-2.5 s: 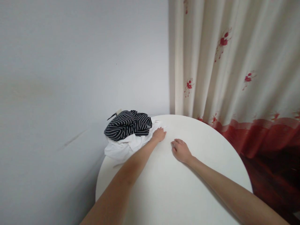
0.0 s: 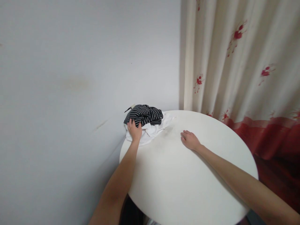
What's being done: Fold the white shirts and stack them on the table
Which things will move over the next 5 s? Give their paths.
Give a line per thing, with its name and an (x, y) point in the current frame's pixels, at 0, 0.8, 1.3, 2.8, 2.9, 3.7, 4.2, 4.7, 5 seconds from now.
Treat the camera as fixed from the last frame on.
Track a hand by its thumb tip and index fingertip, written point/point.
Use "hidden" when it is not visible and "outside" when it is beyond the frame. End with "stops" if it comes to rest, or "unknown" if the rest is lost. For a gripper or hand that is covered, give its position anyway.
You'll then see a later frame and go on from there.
black shirt with white stripes: (143, 116) (152, 116) (161, 123) (172, 128) (172, 128) (172, 128) (174, 130) (176, 132) (176, 133)
left hand: (139, 122)/(135, 119) (156, 129)/(159, 121) (169, 139)/(173, 135) (164, 135)/(167, 131) (165, 136)/(166, 135) (163, 136)/(167, 133) (164, 136)/(169, 132) (177, 138)/(177, 145) (181, 145)/(179, 142)
right hand: (183, 137)/(181, 135) (183, 135)/(181, 132) (185, 130)/(184, 128) (179, 139)/(175, 135) (181, 138)/(177, 135) (180, 137)/(181, 134) (188, 137)/(187, 137) (190, 149)/(192, 150) (188, 133)/(188, 128)

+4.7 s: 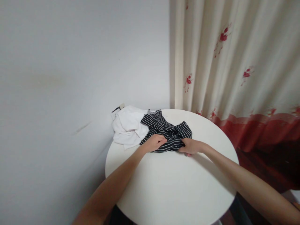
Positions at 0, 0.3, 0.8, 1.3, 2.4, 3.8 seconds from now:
black shirt with white stripes: (166, 133) (166, 133) (169, 135) (169, 136) (174, 143) (176, 153)
left hand: (166, 139)/(166, 145) (171, 145)/(169, 142) (170, 147)/(172, 139) (169, 146)/(164, 144) (164, 164)/(169, 164) (125, 136)/(127, 134)
right hand: (180, 149)/(181, 149) (177, 133)/(178, 128) (205, 128)/(206, 126) (178, 139)/(176, 135) (210, 162)/(199, 161) (202, 133)/(203, 135)

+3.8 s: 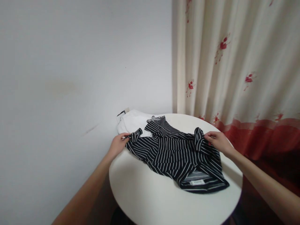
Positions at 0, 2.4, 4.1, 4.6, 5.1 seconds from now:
black shirt with white stripes: (177, 155) (179, 158) (183, 152) stops
left hand: (129, 138)/(131, 136) (154, 122)/(155, 122) (154, 110)/(155, 107) (162, 121)/(165, 119) (161, 114)/(160, 114)
right hand: (204, 136)/(204, 139) (184, 126)/(185, 125) (194, 115)/(196, 115) (199, 115)/(199, 115) (189, 114)/(188, 115)

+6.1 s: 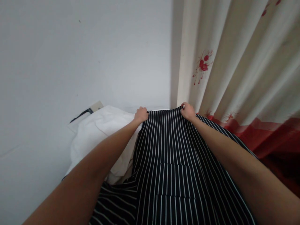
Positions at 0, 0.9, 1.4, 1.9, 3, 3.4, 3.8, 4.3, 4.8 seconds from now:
black shirt with white stripes: (185, 178) (193, 203) (192, 215) outside (182, 199) (177, 191) (177, 191) (178, 194) (181, 197)
left hand: (148, 114)/(146, 112) (144, 191)/(153, 183) (117, 198)/(120, 189) (85, 221)/(95, 212) (152, 123)/(145, 117) (143, 116)/(141, 116) (144, 112)/(143, 113) (161, 122)/(162, 116) (178, 139)/(175, 130)
right hand: (183, 110)/(181, 107) (210, 169)/(203, 158) (232, 217)/(219, 191) outside (213, 158)/(212, 147) (212, 160)/(211, 148) (213, 160)/(211, 149) (212, 159)/(209, 148) (194, 142)/(195, 134)

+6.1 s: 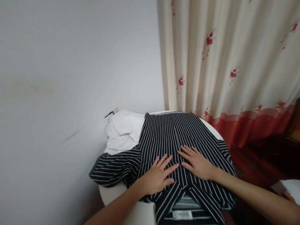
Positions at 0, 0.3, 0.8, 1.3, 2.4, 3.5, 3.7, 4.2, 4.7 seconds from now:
left hand: (173, 182)/(179, 165) (172, 173)/(178, 162) (166, 168)/(171, 161) (103, 164)/(98, 160) (93, 158)/(83, 151) (136, 141)/(139, 140) (139, 143)/(143, 142) (145, 150)/(148, 142) (144, 146)/(147, 140)
right hand: (183, 163)/(178, 151) (183, 164)/(178, 152) (182, 164)/(178, 152) (183, 165)/(178, 153) (183, 163)/(179, 154) (170, 139)/(167, 133) (173, 137)/(171, 133) (176, 136)/(176, 131) (180, 139)/(178, 134)

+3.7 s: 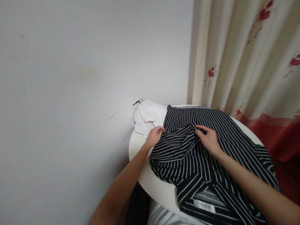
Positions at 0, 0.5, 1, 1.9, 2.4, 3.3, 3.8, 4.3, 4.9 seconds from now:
left hand: (162, 130)/(165, 130) (167, 138)/(169, 131) (166, 133)/(169, 129) (172, 166)/(176, 151) (166, 184)/(173, 156) (184, 140)/(185, 134) (184, 139)/(182, 132) (186, 142)/(187, 134) (180, 143)/(180, 135)
right hand: (197, 130)/(195, 126) (201, 129)/(201, 125) (204, 134)/(201, 128) (204, 137)/(201, 134) (190, 139)/(190, 132) (188, 138)/(187, 131) (186, 143)/(186, 135) stops

